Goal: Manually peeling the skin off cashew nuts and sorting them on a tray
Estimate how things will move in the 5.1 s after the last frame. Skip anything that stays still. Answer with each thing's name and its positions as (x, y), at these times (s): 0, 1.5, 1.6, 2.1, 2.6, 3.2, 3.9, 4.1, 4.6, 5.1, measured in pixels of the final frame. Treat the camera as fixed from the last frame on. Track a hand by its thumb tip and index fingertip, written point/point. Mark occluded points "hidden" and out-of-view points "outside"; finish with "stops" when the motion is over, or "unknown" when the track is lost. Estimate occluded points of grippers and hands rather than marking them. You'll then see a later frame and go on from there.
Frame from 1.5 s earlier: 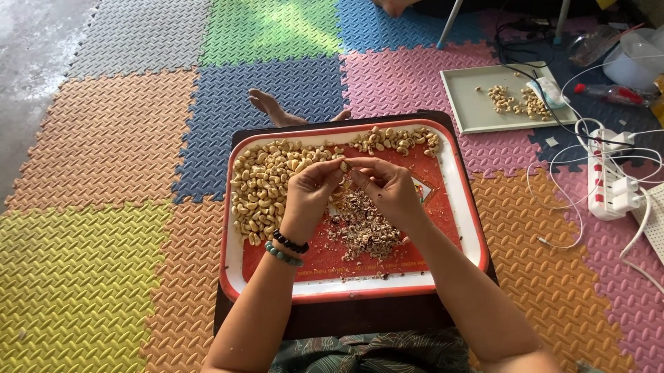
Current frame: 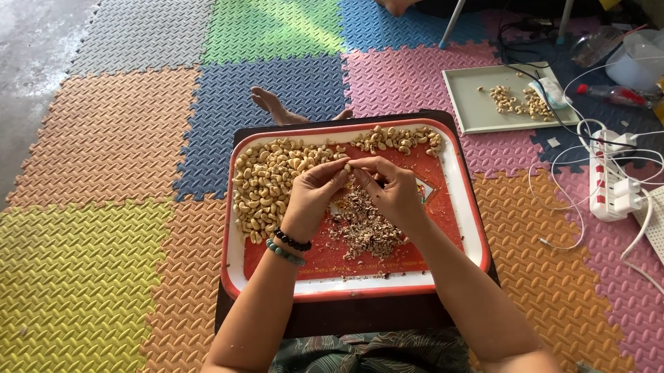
small dark peeling knife: (379, 179) (425, 150) (433, 148) (417, 173) (373, 170) (385, 170) (383, 173) (382, 172) (379, 170) (385, 175)
left hand: (344, 174)/(345, 160) (323, 163)/(320, 150) (319, 163)/(316, 152) (324, 169)/(324, 159) (344, 172)/(346, 163) (343, 174)/(345, 162) (353, 179)/(352, 164) (354, 180)/(352, 164) (354, 177)/(351, 165) (340, 170)/(345, 158)
right hand: (354, 170)/(351, 163) (410, 149)/(426, 115) (419, 151)/(434, 117) (374, 154)/(378, 120) (348, 172)/(357, 130) (361, 167)/(375, 129) (360, 172)/(372, 131) (359, 177)/(376, 130) (363, 175)/(382, 126) (364, 163)/(356, 146)

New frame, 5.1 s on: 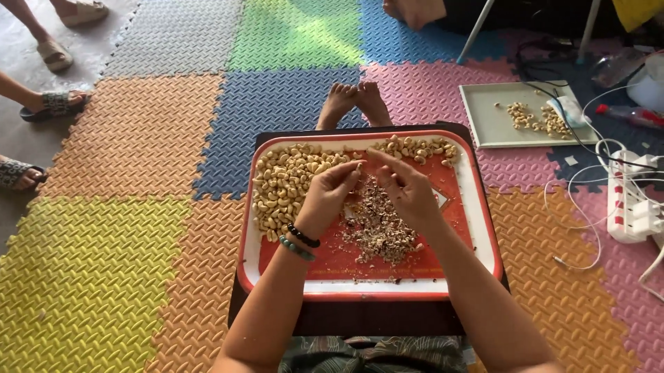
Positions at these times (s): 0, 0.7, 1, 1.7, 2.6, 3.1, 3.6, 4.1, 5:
small dark peeling knife: (398, 181) (409, 194) (412, 195) (390, 187) stops
right hand: (379, 168)/(371, 152) (370, 177)/(364, 166) (372, 178)/(365, 169) (369, 179)/(364, 162) (374, 170)/(367, 160) (368, 179)/(361, 164) stops

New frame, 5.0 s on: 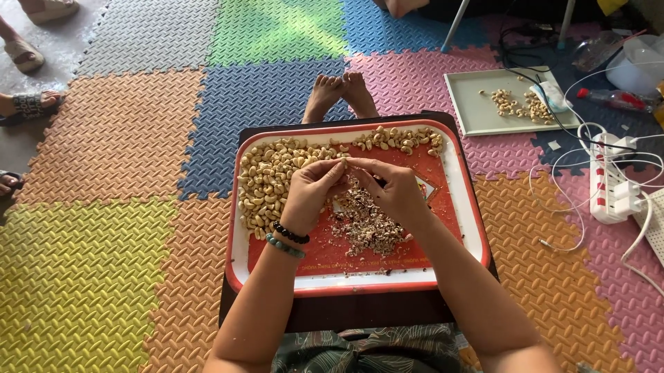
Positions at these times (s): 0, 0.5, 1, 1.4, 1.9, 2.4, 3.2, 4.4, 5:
small dark peeling knife: (378, 179) (383, 184) (386, 177) (383, 178) (392, 173) (412, 157) (392, 151) (373, 176) (376, 174)
left hand: (341, 164)/(343, 162) (340, 168)/(346, 167) (348, 167)/(343, 159) (353, 169)/(344, 162) (354, 172)/(346, 164) (344, 166)/(339, 161) (344, 175)/(344, 157) (343, 163)/(345, 160) (345, 167)/(342, 162)
right hand: (354, 170)/(347, 157) (356, 172)/(348, 162) (361, 164)/(354, 149) (358, 168)/(352, 155) (367, 163)/(360, 153) (394, 145)/(387, 135) (373, 152)/(381, 118) (352, 167)/(343, 153) (355, 166)/(348, 151)

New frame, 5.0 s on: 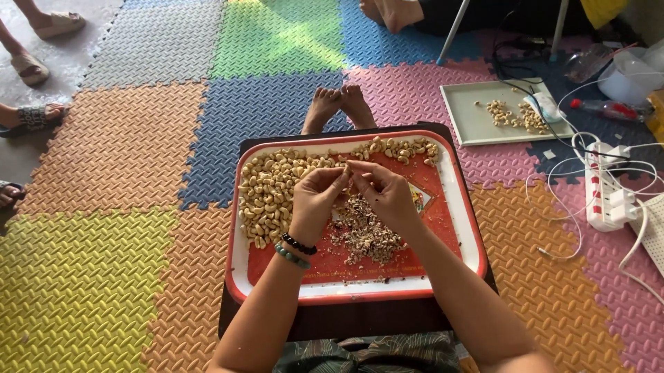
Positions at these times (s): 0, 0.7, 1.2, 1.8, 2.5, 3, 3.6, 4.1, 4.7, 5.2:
small dark peeling knife: (375, 184) (380, 181) (373, 188) (376, 186) (375, 185) (379, 185) (376, 192) (389, 185) (403, 179) (381, 177)
left hand: (344, 177)/(342, 172) (343, 178)/(342, 172) (341, 180)/(344, 177) (342, 178)/(343, 170) (340, 178)/(342, 171) (335, 173)/(343, 165) (339, 173)/(346, 178) (332, 183)/(329, 180) (349, 185)/(349, 172) (347, 185)/(346, 176)
right hand: (354, 176)/(347, 162) (361, 175)/(355, 161) (353, 178)/(347, 166) (354, 179)/(349, 163) (355, 178)/(350, 168) (357, 175)/(351, 164) (353, 180)/(347, 168) (388, 156)/(395, 150) (372, 177)/(369, 145) (355, 184)/(369, 139)

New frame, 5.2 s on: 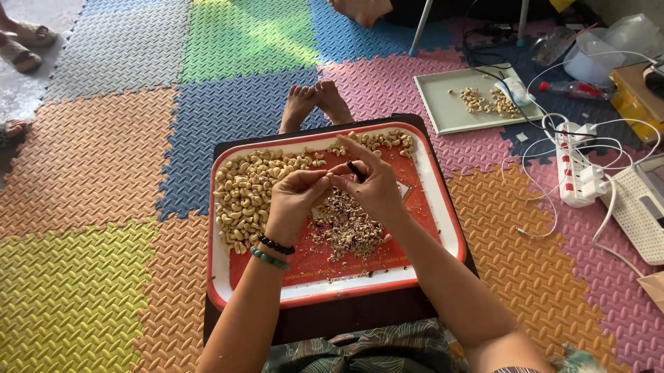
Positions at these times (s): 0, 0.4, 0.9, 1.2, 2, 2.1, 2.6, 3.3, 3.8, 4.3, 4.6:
small dark peeling knife: (357, 172) (356, 171) (361, 170) (357, 182) (352, 187) (352, 187) (369, 190) (356, 182) (351, 187) stops
cashew nut: (329, 176) (329, 176) (326, 172) (322, 166) (322, 171) (322, 170) (323, 172) (321, 166) (315, 171) stops
left hand: (325, 182)/(324, 174) (323, 179)/(324, 173) (316, 174)/(321, 164) (314, 176)/(316, 161) (321, 181)/(317, 165) (321, 182)/(316, 165) (323, 182)/(319, 169) (317, 173)/(317, 160) (304, 168)/(313, 164) (309, 171)/(317, 167) (310, 171)/(319, 169)
right hand: (332, 181)/(342, 135) (329, 180)/(339, 135) (337, 177)/(343, 134) (335, 174)/(328, 152) (327, 181)/(324, 162) (327, 181)/(323, 162) (331, 177)/(323, 166) (333, 175)/(329, 155) (325, 180)/(319, 172) (327, 181)/(321, 164) (326, 180)/(321, 166)

